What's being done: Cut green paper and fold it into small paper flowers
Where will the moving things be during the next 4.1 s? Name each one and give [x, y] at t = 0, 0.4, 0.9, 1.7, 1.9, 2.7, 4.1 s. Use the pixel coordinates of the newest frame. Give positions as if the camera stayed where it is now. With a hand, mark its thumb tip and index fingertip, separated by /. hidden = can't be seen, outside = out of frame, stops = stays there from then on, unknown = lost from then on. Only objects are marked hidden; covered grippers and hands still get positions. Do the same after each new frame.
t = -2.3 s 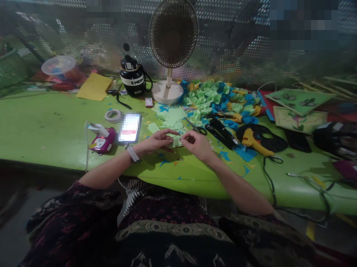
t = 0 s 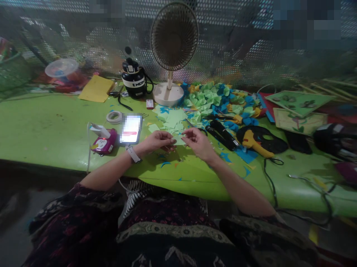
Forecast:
light green folded paper flower: [179, 140] [178, 137] [176, 137] [173, 140] [175, 145] [178, 149] hidden
black stapler: [223, 135] [223, 135] [223, 135] [194, 154] stops
left hand: [177, 142]/[172, 142] [174, 140]/[171, 139] [172, 139]/[169, 138] [171, 138]/[168, 138] [173, 144]/[170, 144] [177, 150]/[172, 147] [177, 151]/[173, 148]
right hand: [181, 138]/[183, 135] [182, 139]/[183, 133] [204, 127]/[203, 123] [194, 152]/[189, 145] [192, 152]/[187, 145] [166, 127]/[171, 121] [165, 130]/[170, 125]

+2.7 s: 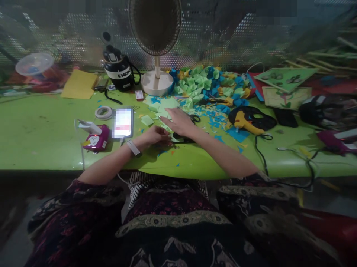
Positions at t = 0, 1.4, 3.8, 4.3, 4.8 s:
black stapler: [187, 139] [187, 138] [191, 129] [191, 127] [189, 135]
left hand: [173, 138]/[167, 136] [173, 139]/[169, 137] [201, 130]/[191, 135] [199, 128]/[190, 136] [193, 120]/[195, 116]
right hand: [159, 116]/[163, 110] [159, 120]/[163, 115] [154, 121]/[157, 118] unknown

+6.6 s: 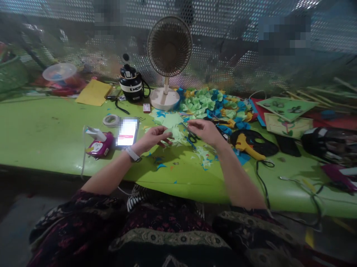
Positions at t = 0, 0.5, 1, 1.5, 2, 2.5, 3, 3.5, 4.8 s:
light green folded paper flower: [175, 133] [176, 134] [175, 141] [174, 137] [175, 136] [176, 137] [175, 138] [175, 135] [173, 132]
left hand: [173, 133]/[170, 135] [172, 134]/[171, 135] [175, 136]/[172, 141] [171, 132]/[174, 129] [173, 140]/[175, 131] [173, 139]/[174, 133] [173, 141]/[174, 134] [173, 138]/[174, 128] [168, 136]/[172, 127]
right hand: [189, 127]/[187, 122] [182, 136]/[178, 131] [174, 142]/[173, 138] [172, 139]/[176, 137] [173, 139]/[174, 137] [172, 140]/[174, 140] [171, 142]/[172, 141] [173, 136]/[178, 136] [174, 137]/[173, 136]

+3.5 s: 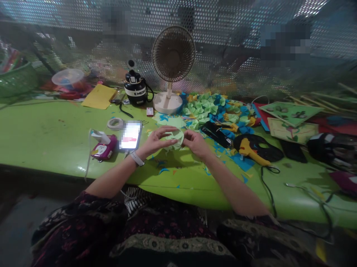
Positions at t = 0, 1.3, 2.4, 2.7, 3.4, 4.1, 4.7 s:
left hand: [176, 142]/[177, 132] [171, 139]/[175, 131] [171, 136]/[174, 130] [170, 134]/[174, 132] [172, 137]/[176, 135] stops

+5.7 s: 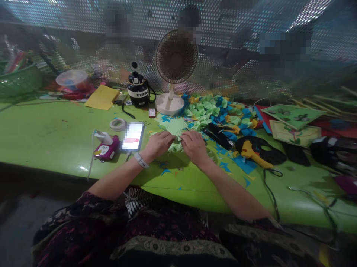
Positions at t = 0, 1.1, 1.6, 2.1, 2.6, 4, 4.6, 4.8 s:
left hand: [173, 139]/[175, 139] [175, 141]/[177, 140] [174, 147]/[179, 134] [173, 140]/[178, 133] [171, 136]/[175, 129] [172, 141]/[177, 136] [172, 134]/[171, 134] [171, 134]/[169, 134]
right hand: [182, 139]/[178, 139] [179, 142]/[175, 140] [179, 148]/[172, 133] [181, 141]/[176, 140] [181, 137]/[182, 139] [179, 143]/[177, 145] [188, 133]/[185, 131] [185, 136]/[182, 133]

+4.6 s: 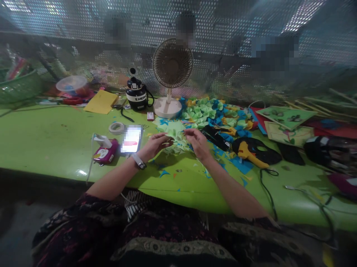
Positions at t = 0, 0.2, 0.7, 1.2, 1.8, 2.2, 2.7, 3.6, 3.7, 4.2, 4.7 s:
left hand: [170, 137]/[169, 137] [169, 136]/[167, 136] [169, 137]/[168, 136] [172, 138]/[169, 137] [173, 142]/[175, 139] [169, 142]/[174, 141] [169, 143]/[172, 146] [171, 145]/[173, 147] [171, 146]/[172, 147] [171, 145]/[171, 148] [172, 145]/[176, 145]
right hand: [185, 136]/[183, 133] [183, 138]/[179, 135] [180, 140]/[178, 137] [179, 139]/[179, 138] [180, 142]/[178, 140] [176, 143]/[177, 142] [175, 143]/[175, 144] [174, 144]/[174, 147] [176, 145]/[174, 146] stops

